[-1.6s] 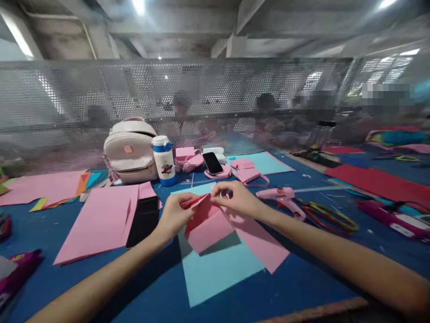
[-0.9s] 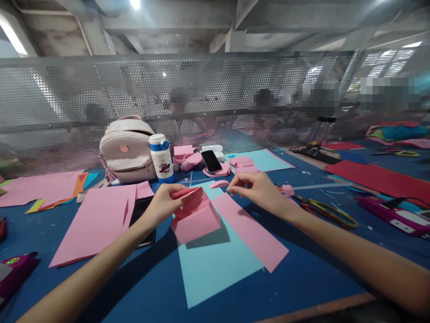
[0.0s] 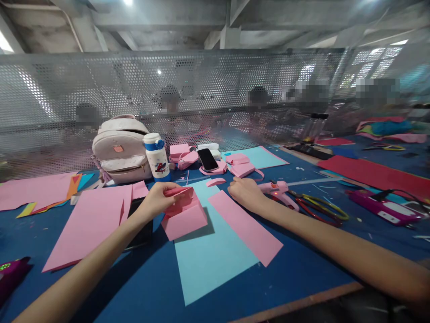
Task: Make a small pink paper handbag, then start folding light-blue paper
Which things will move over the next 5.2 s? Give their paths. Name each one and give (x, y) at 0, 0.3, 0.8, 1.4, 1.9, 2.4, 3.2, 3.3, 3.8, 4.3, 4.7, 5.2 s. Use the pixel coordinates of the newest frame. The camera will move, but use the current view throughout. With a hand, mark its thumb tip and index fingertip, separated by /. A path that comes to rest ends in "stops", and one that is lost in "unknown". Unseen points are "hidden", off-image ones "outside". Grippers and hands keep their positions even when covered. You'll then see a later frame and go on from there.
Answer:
pink paper handbag: (183, 214) (183, 214) (183, 214) (182, 212) (183, 217) (173, 209) stops
left hand: (185, 195)/(184, 197) (181, 197)/(183, 197) (179, 199)/(184, 197) (180, 195)/(183, 191) (176, 195)/(183, 183) (249, 211)/(240, 196) (212, 181)/(210, 183) (212, 180)/(209, 182) (215, 194)/(215, 184) (219, 199)/(218, 200) (211, 187)/(212, 191) (219, 202)/(216, 198)
right hand: (234, 190)/(234, 197) (231, 180)/(231, 184) (225, 170)/(234, 175) (199, 177)/(204, 176) (200, 188)/(199, 189) (203, 189)/(202, 192) (228, 191)/(224, 187) (224, 197)/(214, 186) (210, 194)/(207, 197) (215, 190)/(214, 192) (223, 189)/(221, 193) (214, 198)/(214, 200)

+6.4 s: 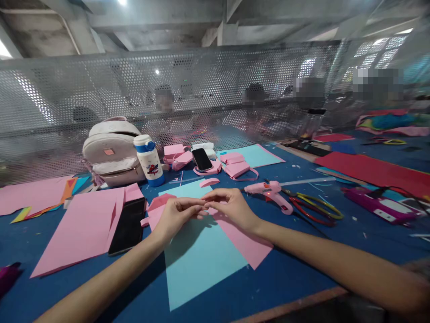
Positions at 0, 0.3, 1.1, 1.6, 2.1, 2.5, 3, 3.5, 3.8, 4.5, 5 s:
left hand: (207, 205)/(207, 203) (206, 205)/(204, 196) (207, 202)/(195, 211) (207, 202)/(206, 203) (210, 205)/(206, 210) (207, 206)/(211, 197) (202, 206)/(210, 193) (196, 201)/(203, 186) (192, 198)/(195, 185) (193, 195)/(198, 188) (167, 180)/(181, 179)
right hand: (205, 204)/(203, 200) (206, 202)/(204, 195) (213, 197)/(205, 197) (210, 198)/(204, 196) (201, 213)/(200, 206) (206, 200)/(205, 202) (204, 201)/(206, 198) (208, 193)/(209, 196) (207, 193)/(209, 196) (204, 212)/(206, 214) (211, 185)/(220, 198)

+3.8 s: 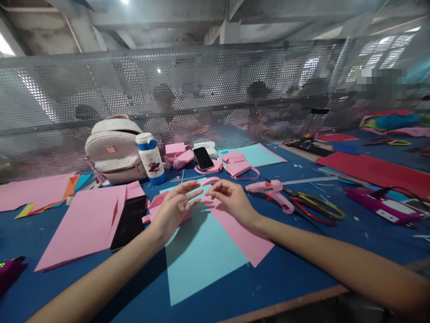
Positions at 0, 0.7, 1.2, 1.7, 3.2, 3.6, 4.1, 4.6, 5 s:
left hand: (193, 195)/(197, 183) (194, 193)/(200, 186) (170, 177)/(183, 176) (166, 176)/(179, 178) (197, 196)/(218, 196) (192, 201)/(202, 198) (187, 209)/(194, 197) (189, 204)/(192, 196) (173, 189)/(172, 182)
right hand: (208, 191)/(210, 194) (206, 210)/(207, 212) (212, 183)/(222, 196) (211, 188)/(212, 191) (229, 177)/(229, 180) (235, 184)/(235, 188) (223, 187)/(223, 190) (202, 196)/(200, 201) (207, 186)/(209, 188)

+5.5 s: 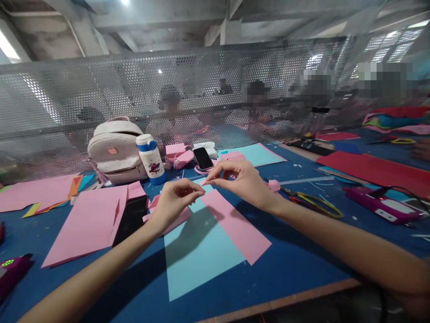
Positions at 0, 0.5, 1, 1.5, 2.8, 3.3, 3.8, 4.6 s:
pink paper handbag: (171, 214) (171, 214) (171, 214) (171, 214) (171, 214) (171, 214) (171, 214) (200, 208)
left hand: (204, 193)/(204, 195) (205, 186)/(201, 189) (197, 191)/(201, 181) (194, 197)/(203, 186) (209, 180)/(208, 184) unknown
right hand: (206, 181)/(208, 182) (203, 187)/(201, 187) (200, 189)/(196, 189) (207, 173)/(214, 186) (215, 182)/(205, 188) (222, 185)/(214, 190) (218, 195)/(211, 198) (213, 203)/(209, 192)

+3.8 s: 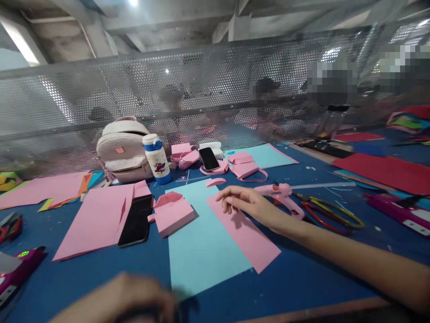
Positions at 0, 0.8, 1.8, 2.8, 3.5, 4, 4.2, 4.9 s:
pink paper handbag: (173, 214) (205, 212) (202, 217) (201, 221) (204, 222) (207, 223) (204, 225) (207, 228)
left hand: (153, 289)/(164, 270) (196, 188)/(202, 192) (184, 213)/(188, 199) (185, 206)/(181, 211) (186, 210)/(189, 210) (187, 214)/(190, 213) (187, 212)/(191, 216) (190, 214)/(193, 219)
right hand: (225, 199)/(217, 201) (219, 206)/(214, 194) (222, 215)/(219, 213) (219, 214)/(223, 217) (225, 215)/(223, 216) (223, 212)/(227, 214) (220, 213)/(225, 216) (220, 214)/(222, 217)

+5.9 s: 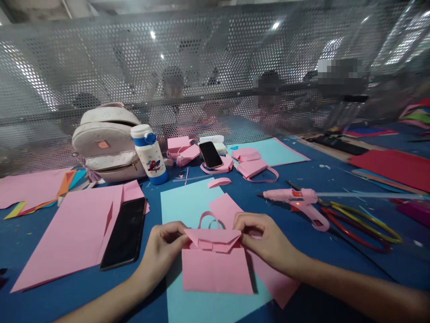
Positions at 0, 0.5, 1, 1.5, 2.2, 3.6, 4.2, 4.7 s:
pink paper handbag: (216, 258) (213, 255) (219, 265) (201, 235) (182, 212) stops
small folded pink paper strip: (219, 182) (219, 182) (219, 182) (219, 182) (219, 182) (233, 193) (223, 250) (214, 250)
left hand: (194, 235)/(192, 244) (190, 235)/(192, 242) (194, 252)/(204, 252) (185, 215)/(183, 224) (161, 197)/(164, 194) (221, 193)/(220, 194) (208, 253)/(215, 251) (207, 279)/(212, 261)
right hand: (229, 233)/(242, 243) (232, 227)/(231, 236) (234, 235)/(237, 246) (232, 213)/(227, 215) (232, 216)/(226, 220) (236, 283)/(233, 276) (231, 249)/(226, 251) (225, 259)/(218, 250)

